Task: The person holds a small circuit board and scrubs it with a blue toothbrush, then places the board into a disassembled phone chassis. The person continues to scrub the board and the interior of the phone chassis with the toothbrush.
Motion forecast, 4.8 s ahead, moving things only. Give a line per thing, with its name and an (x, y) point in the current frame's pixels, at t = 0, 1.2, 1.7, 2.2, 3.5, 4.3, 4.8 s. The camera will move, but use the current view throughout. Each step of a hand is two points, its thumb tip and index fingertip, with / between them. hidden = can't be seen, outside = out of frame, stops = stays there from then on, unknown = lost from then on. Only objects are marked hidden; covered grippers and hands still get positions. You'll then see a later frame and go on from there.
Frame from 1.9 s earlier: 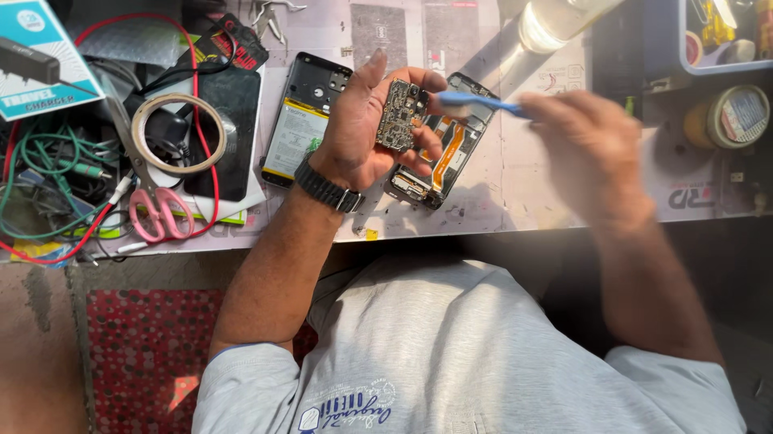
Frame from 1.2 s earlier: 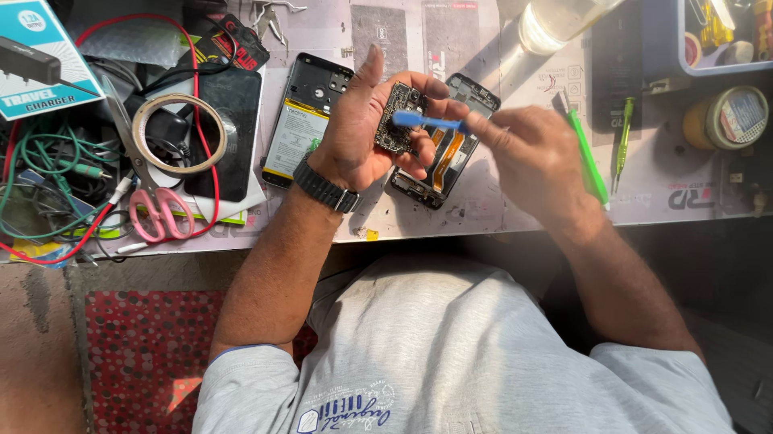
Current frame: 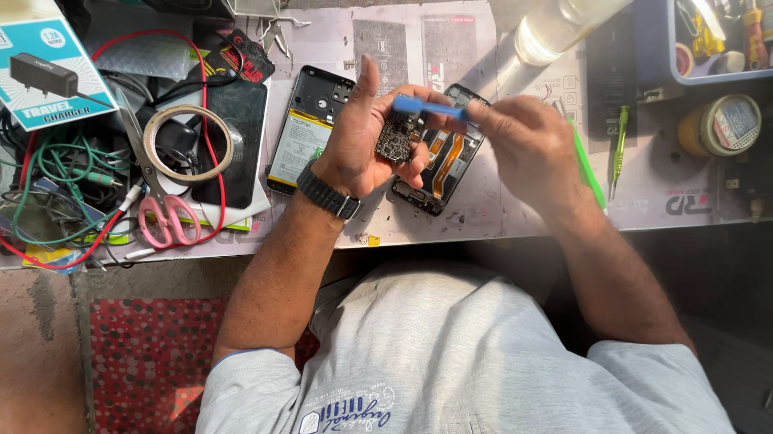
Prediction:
small circuit board: (400, 131) (402, 129) (399, 128) (401, 126) (406, 116) stops
blue toothbrush: (459, 113) (486, 118) (477, 134) (455, 130) (448, 125) (451, 119) (455, 113)
left hand: (356, 51)/(445, 103) (359, 56)/(443, 91) (353, 56)/(442, 102) (353, 53)/(443, 99) (354, 41)/(446, 88) (346, 43)/(439, 88) (347, 40)/(439, 87)
right hand: (484, 122)/(468, 100) (501, 131)/(492, 111) (498, 140)/(487, 123) (480, 135)/(466, 122) (480, 126)/(465, 110) (469, 128)/(451, 101) (473, 133)/(460, 113)

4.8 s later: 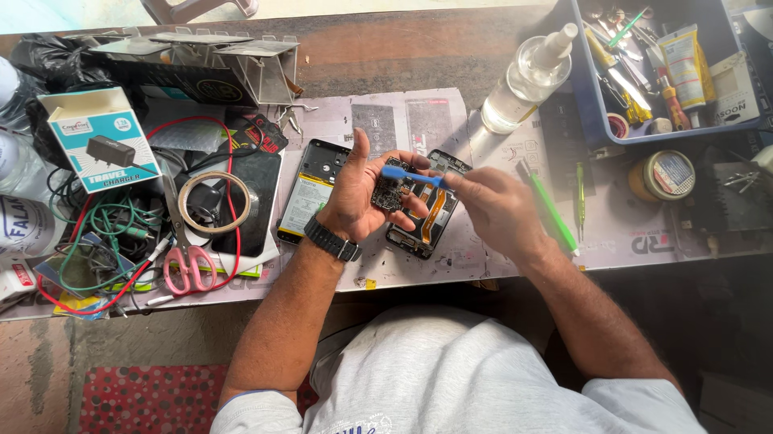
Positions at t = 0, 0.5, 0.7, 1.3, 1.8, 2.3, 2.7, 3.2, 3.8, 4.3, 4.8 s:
blue toothbrush: (435, 181) (426, 194) (423, 197) (428, 192) (426, 183) (421, 192) (433, 173) (430, 178) (435, 164) stops
right hand: (452, 196)/(439, 181) (450, 199)/(431, 183) (447, 201)/(428, 186) (447, 192)/(428, 183) (450, 178)/(426, 172) (445, 185)/(432, 177) (450, 170)/(448, 172) (449, 176)/(437, 166) (455, 170)/(448, 158) (457, 170)/(451, 162) (449, 169)/(443, 160)

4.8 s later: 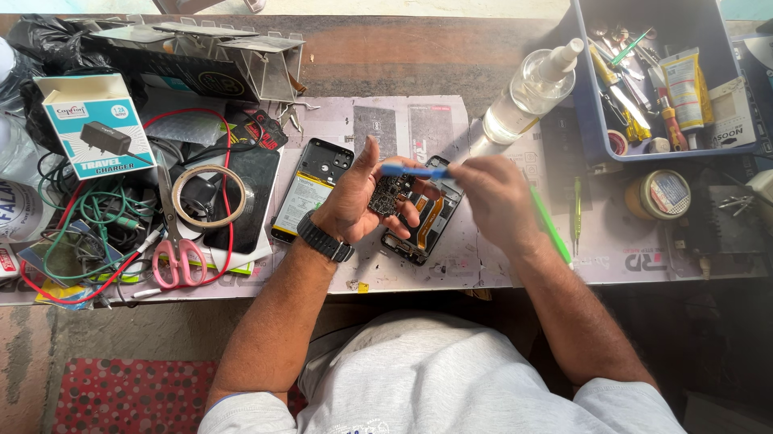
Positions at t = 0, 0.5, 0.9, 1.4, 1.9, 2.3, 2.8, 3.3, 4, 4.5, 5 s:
blue toothbrush: (436, 172) (432, 179) (440, 171) (441, 171) (439, 178) (434, 184) (436, 179) (444, 170) (440, 175) (422, 200) (434, 201)
left hand: (363, 139)/(425, 173) (361, 139)/(424, 173) (360, 140)/(423, 171) (361, 140)/(423, 172) (362, 142)/(423, 176) (364, 142)/(423, 177) (363, 145)/(424, 177) (357, 142)/(424, 177) (347, 141)/(422, 175) stops
right hand: (449, 177)/(443, 168) (448, 180)/(440, 165) (455, 181)/(451, 168) (462, 179)/(454, 167) (456, 183)/(449, 174) (458, 183)/(451, 173) (458, 184)/(451, 171) (464, 174)/(461, 166) (455, 180)/(450, 174) (444, 194)/(429, 189) (456, 189)/(443, 189)

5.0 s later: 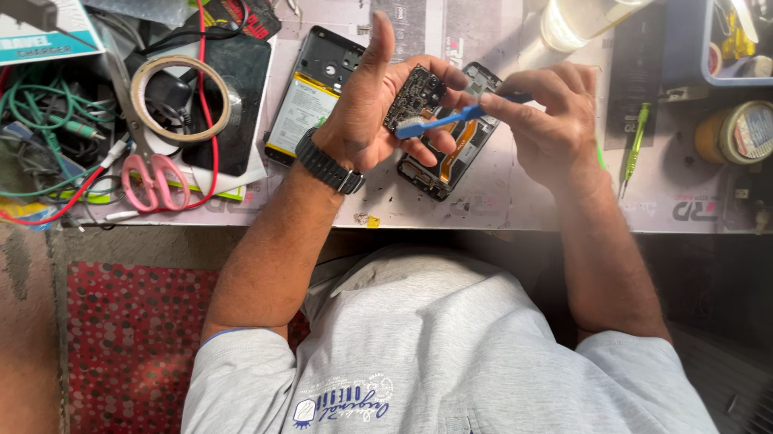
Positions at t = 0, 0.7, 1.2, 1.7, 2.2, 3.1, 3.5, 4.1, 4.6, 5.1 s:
blue toothbrush: (469, 113) (490, 104) (509, 94) (519, 81) (498, 70) (480, 76) (464, 83) (473, 79) (478, 74) (482, 67)
left hand: (363, 17)/(461, 80) (379, 21)/(458, 76) (382, 18)/(459, 76) (381, 11)/(465, 71) (383, 13)/(469, 73) (369, 16)/(463, 69) (368, 0)/(463, 68) (367, 8)/(458, 68) (371, 11)/(456, 73) (376, 9)/(455, 67)
right hand: (500, 97)/(485, 97) (518, 98)/(497, 95) (536, 86)/(525, 79) (543, 79)/(539, 70) (519, 73)/(515, 63) (505, 80)/(497, 70) (514, 82)/(497, 66) (506, 80)/(492, 63) (507, 76)/(502, 64) (511, 77)/(506, 62)

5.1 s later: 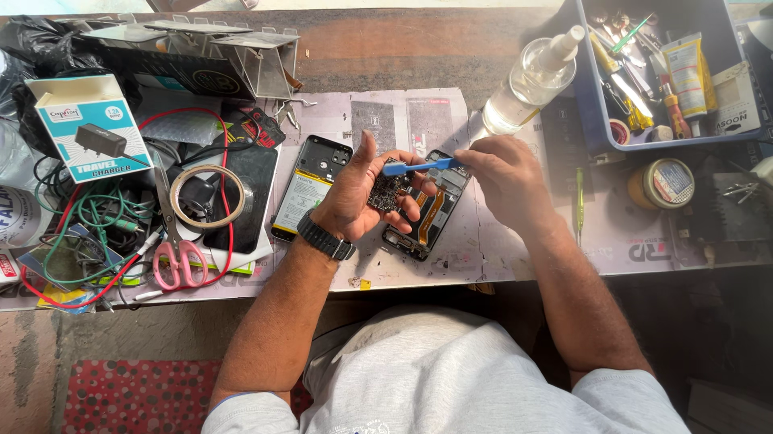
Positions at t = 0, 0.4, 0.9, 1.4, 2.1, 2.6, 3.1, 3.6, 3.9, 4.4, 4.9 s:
blue toothbrush: (438, 164) (429, 181) (433, 177) (436, 173) (432, 168) (433, 171) (435, 168) (436, 186) (437, 187) (430, 191) (425, 189)
right hand: (461, 169)/(454, 159) (459, 171)/(450, 165) (460, 174)/(454, 162) (458, 174)/(453, 163) (456, 169)/(451, 155) (457, 173)/(449, 161) (455, 170)/(449, 160) (457, 178)/(452, 176) (459, 176)/(450, 177) (460, 178)/(450, 178) (456, 171)/(446, 171)

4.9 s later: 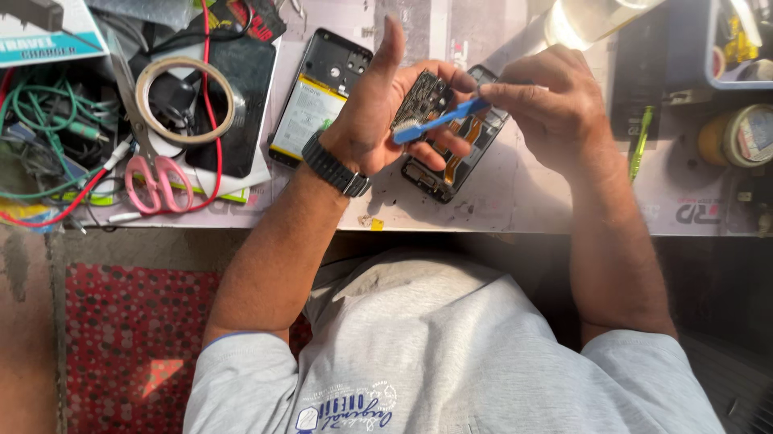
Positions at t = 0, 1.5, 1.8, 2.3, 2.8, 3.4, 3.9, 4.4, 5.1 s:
blue toothbrush: (464, 110) (473, 96) (471, 107) (465, 91) (470, 93) (479, 75) (474, 73) (469, 84) (478, 76)
left hand: (381, 21)/(470, 85) (377, 9)/(463, 76) stops
right hand: (508, 88)/(496, 86) (511, 89)/(506, 73) (510, 96)/(503, 82) (507, 86)/(500, 68) (510, 87)/(505, 71) (514, 76)/(513, 58) (512, 69)/(508, 57) (513, 74)/(503, 65) (510, 80)/(505, 68)

